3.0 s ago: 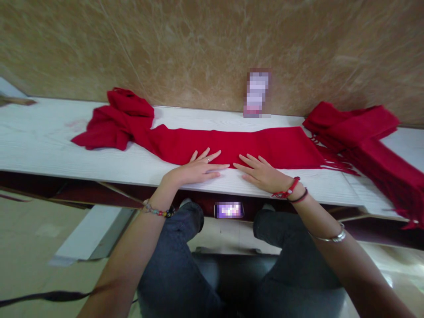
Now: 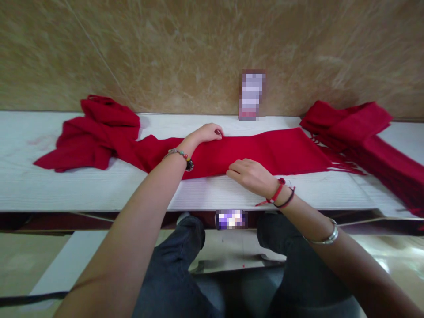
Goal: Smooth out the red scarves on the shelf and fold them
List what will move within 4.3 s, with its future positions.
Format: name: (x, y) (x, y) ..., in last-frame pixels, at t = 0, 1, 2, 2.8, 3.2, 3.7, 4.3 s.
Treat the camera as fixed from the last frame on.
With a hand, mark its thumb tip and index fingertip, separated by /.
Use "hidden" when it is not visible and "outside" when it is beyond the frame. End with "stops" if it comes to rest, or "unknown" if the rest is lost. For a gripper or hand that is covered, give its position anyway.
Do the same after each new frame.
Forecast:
long red fringed scarf: (205, 159) (203, 156) (206, 143) (218, 146) (217, 149) (214, 148) (212, 149)
left hand: (220, 138)/(224, 137) (215, 139)/(217, 139) (291, 92)/(295, 90) (314, 151)/(307, 131) (283, 165)/(295, 151) (295, 165)/(292, 143) (254, 153)/(269, 148)
right hand: (231, 174)/(229, 176) (222, 174)/(223, 178) (337, 138)/(322, 138) (331, 156)/(320, 157) (334, 154)/(322, 153) (323, 158)/(307, 148) (312, 157)/(298, 152)

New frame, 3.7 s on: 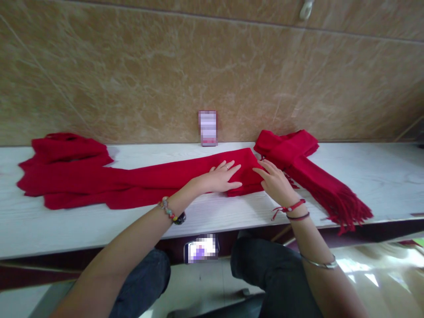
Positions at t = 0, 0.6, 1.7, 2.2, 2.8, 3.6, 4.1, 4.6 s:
long red fringed scarf: (166, 178) (162, 179) (158, 177) (162, 179) (159, 180) (152, 181) stops
left hand: (239, 188)/(239, 168) (203, 180)/(219, 174) (215, 184)/(216, 171) (216, 172)/(209, 162) (191, 195)/(205, 187) (179, 190)/(190, 180) (186, 190)/(191, 186) (187, 194)/(194, 189)
right hand: (264, 179)/(252, 172) (256, 179)/(246, 175) (242, 167)/(237, 161) (235, 163)/(236, 156) (225, 191)/(219, 183) (227, 188)/(220, 186) (227, 182)/(222, 179) (237, 184)/(231, 182)

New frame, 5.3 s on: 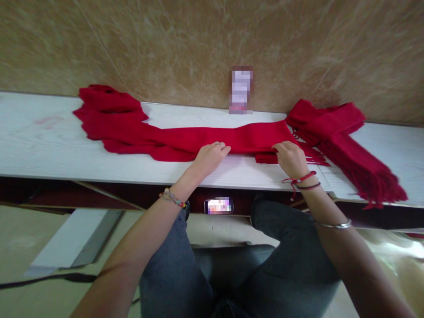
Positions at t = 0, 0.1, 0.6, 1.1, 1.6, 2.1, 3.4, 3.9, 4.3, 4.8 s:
long red fringed scarf: (189, 140) (189, 140) (191, 140) (193, 140) (194, 141) (193, 142) (194, 141) (194, 140) (200, 136) (201, 142)
left hand: (223, 153)/(228, 151) (227, 153)/(231, 150) (225, 151)/(231, 152) (230, 155)/(239, 154) (239, 162)/(247, 161) (239, 163)/(248, 161) (229, 162)/(236, 157) (229, 160)/(234, 157) (203, 155)/(206, 156) (184, 156)/(191, 152)
right hand: (278, 151)/(270, 150) (278, 150)/(270, 150) (287, 151)/(277, 150) (287, 156)/(278, 156) (269, 152)/(263, 155) (259, 137)/(257, 133) (273, 139)/(271, 132) (256, 143)/(252, 133) (252, 150)/(248, 142) (236, 158)/(229, 152)

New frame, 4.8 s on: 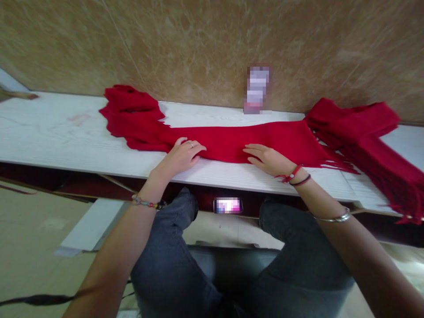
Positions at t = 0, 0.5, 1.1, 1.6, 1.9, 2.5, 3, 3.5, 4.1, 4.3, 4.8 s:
left hand: (198, 155)/(205, 151) (191, 150)/(199, 146) (210, 153)/(217, 152) (208, 148)/(212, 147) (220, 155)/(225, 152) (225, 154)/(231, 151) (224, 151)/(229, 153) (230, 154)/(233, 154) (231, 156)/(237, 154) (232, 158)/(241, 158) (232, 157)/(235, 158)
right hand: (250, 158)/(242, 152) (245, 164)/(238, 155) (250, 160)/(243, 152) (270, 158)/(253, 153) (265, 154)/(257, 152) (265, 155)/(258, 154) (264, 154)/(260, 155) (264, 155)/(259, 157) (257, 158)/(254, 159) stops

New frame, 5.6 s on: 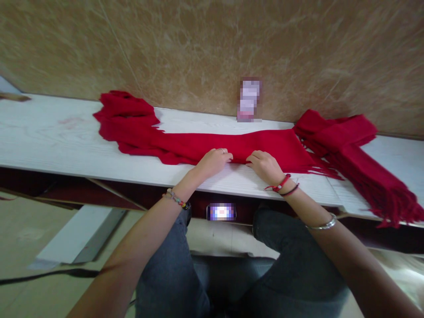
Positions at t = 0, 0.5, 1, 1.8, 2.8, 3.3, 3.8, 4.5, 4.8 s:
long red fringed scarf: (211, 142) (210, 140) (203, 140) (205, 143) (202, 145) (210, 143) (212, 146) (212, 144) (218, 148)
left hand: (227, 159)/(230, 161) (234, 163)/(236, 163) (233, 155)/(237, 151) (235, 155)/(236, 146) (231, 164)/(230, 153) unknown
right hand: (246, 164)/(246, 164) (247, 165)/(246, 169) (249, 165)/(245, 170) (248, 166)/(244, 169) (241, 159)/(240, 153) (239, 154)/(239, 148) (223, 159)/(223, 148) (223, 150)/(225, 141) (244, 143)/(246, 139)

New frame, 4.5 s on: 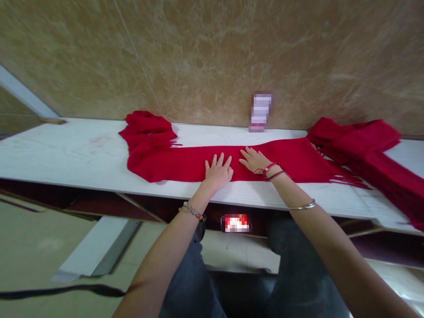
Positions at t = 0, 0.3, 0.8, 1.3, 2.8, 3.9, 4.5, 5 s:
right hand: (239, 161)/(240, 152) (259, 153)/(261, 148) (291, 146)/(291, 140) (250, 173)/(244, 163) (234, 174)/(225, 164) (235, 164)/(233, 164) (234, 165)/(232, 165) (233, 171)/(230, 170)

